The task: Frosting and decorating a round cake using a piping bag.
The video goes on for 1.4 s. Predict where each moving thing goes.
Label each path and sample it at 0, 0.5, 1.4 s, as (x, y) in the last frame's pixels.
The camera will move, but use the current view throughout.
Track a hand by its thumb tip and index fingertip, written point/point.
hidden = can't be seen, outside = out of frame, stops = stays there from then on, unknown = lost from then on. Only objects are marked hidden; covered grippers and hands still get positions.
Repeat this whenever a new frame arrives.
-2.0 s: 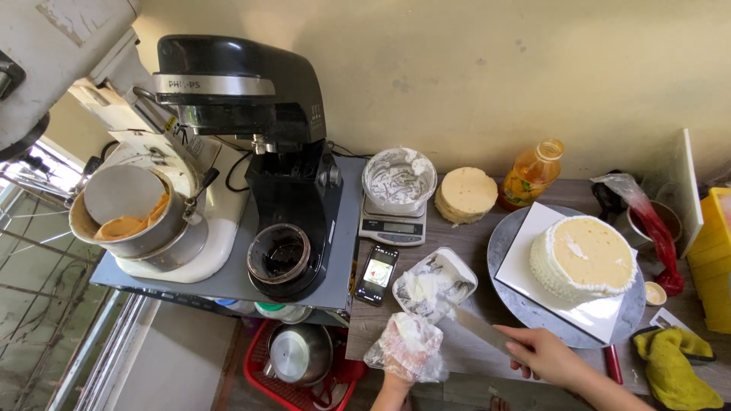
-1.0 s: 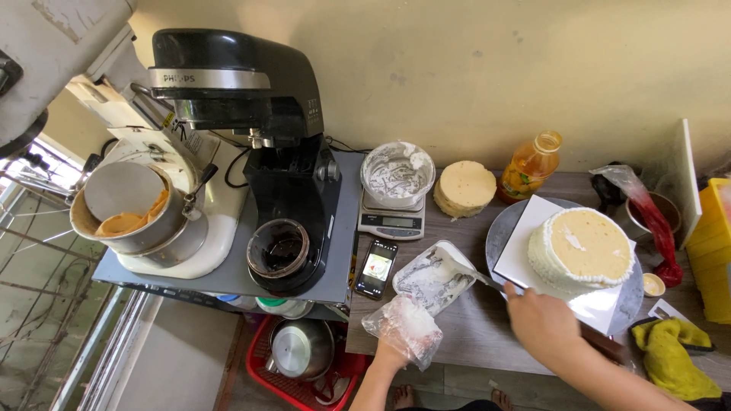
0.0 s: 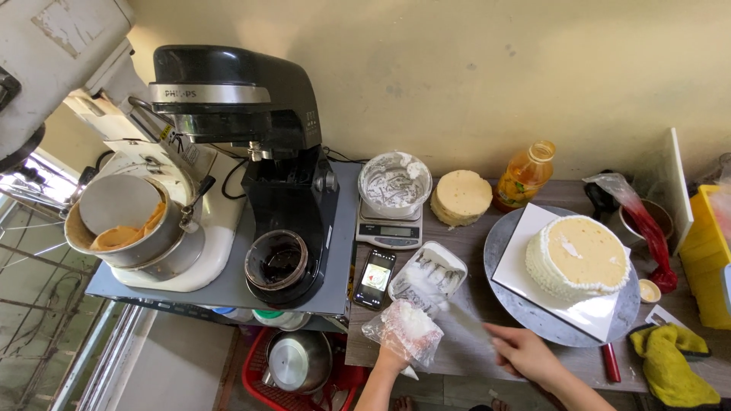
wooden-handled icing spatula: (480, 329) (490, 312) (520, 379)
piping bag of white frosting: (407, 331) (404, 335) (391, 336)
left hand: (433, 333)/(435, 310) (433, 338)/(418, 311) (414, 333)/(408, 303)
right hand: (494, 344)/(484, 326) (501, 320)/(489, 300) outside/(552, 388)

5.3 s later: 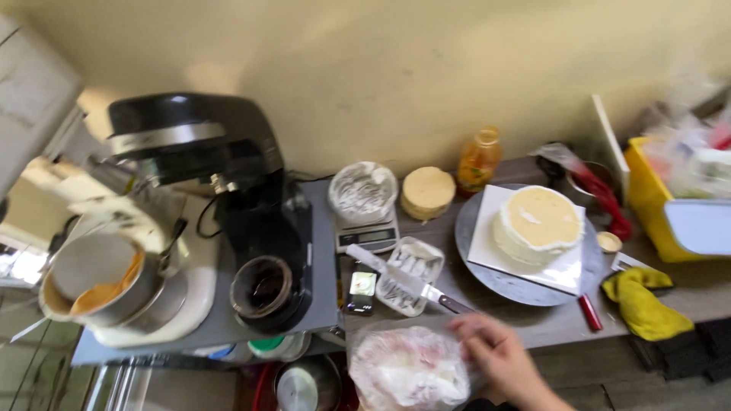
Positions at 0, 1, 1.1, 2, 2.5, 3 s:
piping bag of white frosting: (408, 368) (652, 303) (656, 312) (638, 346) (610, 300) (619, 274)
left hand: outside/(417, 396) (669, 356)/(612, 253) (698, 348)/(623, 268) (716, 348)/(680, 318) (652, 302)/(638, 299) (615, 280)/(613, 254)
right hand: (475, 328)/(452, 327) (564, 354)/(567, 308) (571, 341)/(575, 305) (557, 321)/(579, 266) (540, 314)/(528, 271) (600, 266)/(601, 243)

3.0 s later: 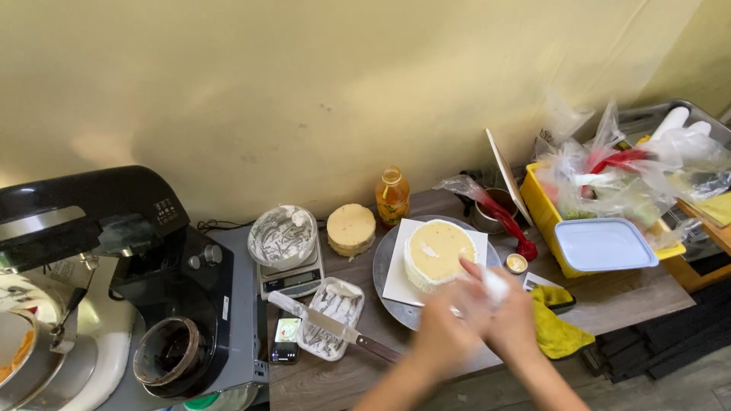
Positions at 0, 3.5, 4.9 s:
piping bag of white frosting: (485, 295) (461, 364) (471, 372)
left hand: (476, 303)/(473, 278) (458, 393)/(473, 356) (452, 402)/(451, 385)
right hand: (473, 288)/(478, 263) (497, 373)/(473, 347) (492, 358)/(473, 325)

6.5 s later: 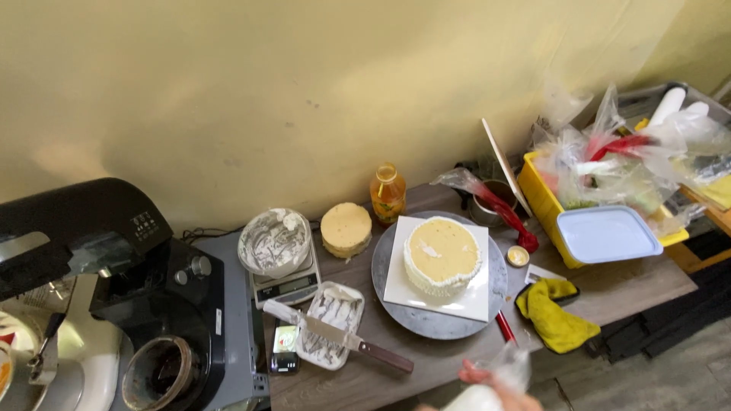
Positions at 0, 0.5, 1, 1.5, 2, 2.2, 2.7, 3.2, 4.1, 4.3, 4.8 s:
piping bag of white frosting: (482, 395) (506, 384) (512, 347) (527, 324) (519, 334) (514, 327) (528, 305) (510, 291) (499, 279) (497, 276) (508, 277)
frosted round cake on white board: (442, 257) (442, 257) (442, 257) (442, 257) (442, 257) (442, 257) (442, 257) (427, 261) stops
right hand: (504, 371)/(486, 355) (520, 348)/(493, 347) (533, 309)/(498, 312) (550, 291)/(514, 294) (522, 353)/(499, 311) (512, 307)/(505, 299) (528, 279)/(528, 278) (514, 263)/(521, 267) (506, 257)/(516, 255) (507, 255)/(514, 252) (518, 252)/(527, 254)

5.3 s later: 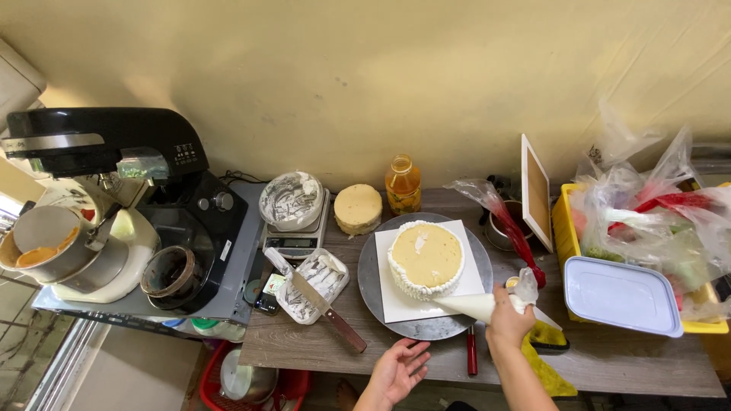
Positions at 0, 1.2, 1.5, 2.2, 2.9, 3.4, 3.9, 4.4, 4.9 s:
piping bag of white frosting: (482, 306) (507, 303) (509, 316) (514, 306) (490, 306) (503, 296) (508, 295) (504, 289) (491, 302)
left hand: (409, 351)/(414, 339) (390, 348)/(401, 339) (361, 336)/(365, 336) (290, 366)/(295, 355) (406, 333)/(394, 317) (429, 348)/(440, 334) (364, 335)/(369, 318) (390, 344)/(395, 327) (408, 344)/(420, 332)
right hand: (497, 285)/(511, 284) (529, 283)/(544, 286) (532, 297)/(548, 304) (568, 288)/(548, 282) (534, 280)/(523, 285) (551, 270)/(537, 279) (558, 267)/(546, 273) (552, 266)/(540, 275) (541, 272)/(528, 280)

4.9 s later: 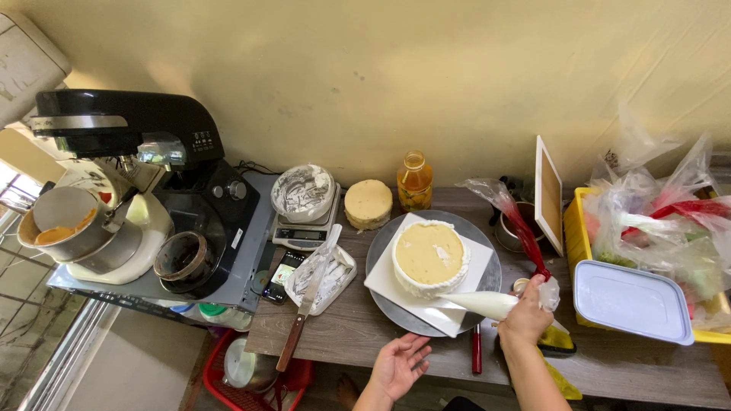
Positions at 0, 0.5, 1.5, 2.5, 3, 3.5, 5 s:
piping bag of white frosting: (492, 305) (513, 294) (519, 331) (485, 332) (507, 289) (480, 238) (494, 237)
frosted round cake on white board: (429, 258) (429, 257) (419, 238) (419, 238) (419, 238) (423, 252) (440, 264)
round metal cake turntable: (433, 276) (433, 275) (424, 258) (424, 258) (424, 258) (425, 272) (437, 280)
left hand: (408, 343)/(421, 333) (394, 342)/(402, 328) (498, 370)/(489, 311) (485, 350)/(470, 308) (475, 320)/(457, 289) (416, 349)/(426, 333) (370, 310)/(384, 319)
right hand: (544, 277)/(530, 285) (564, 271)/(558, 277) (572, 321)/(538, 324) (518, 317)/(506, 303) (508, 276)/(508, 268) (468, 223)/(475, 226) (477, 210)/(488, 225)

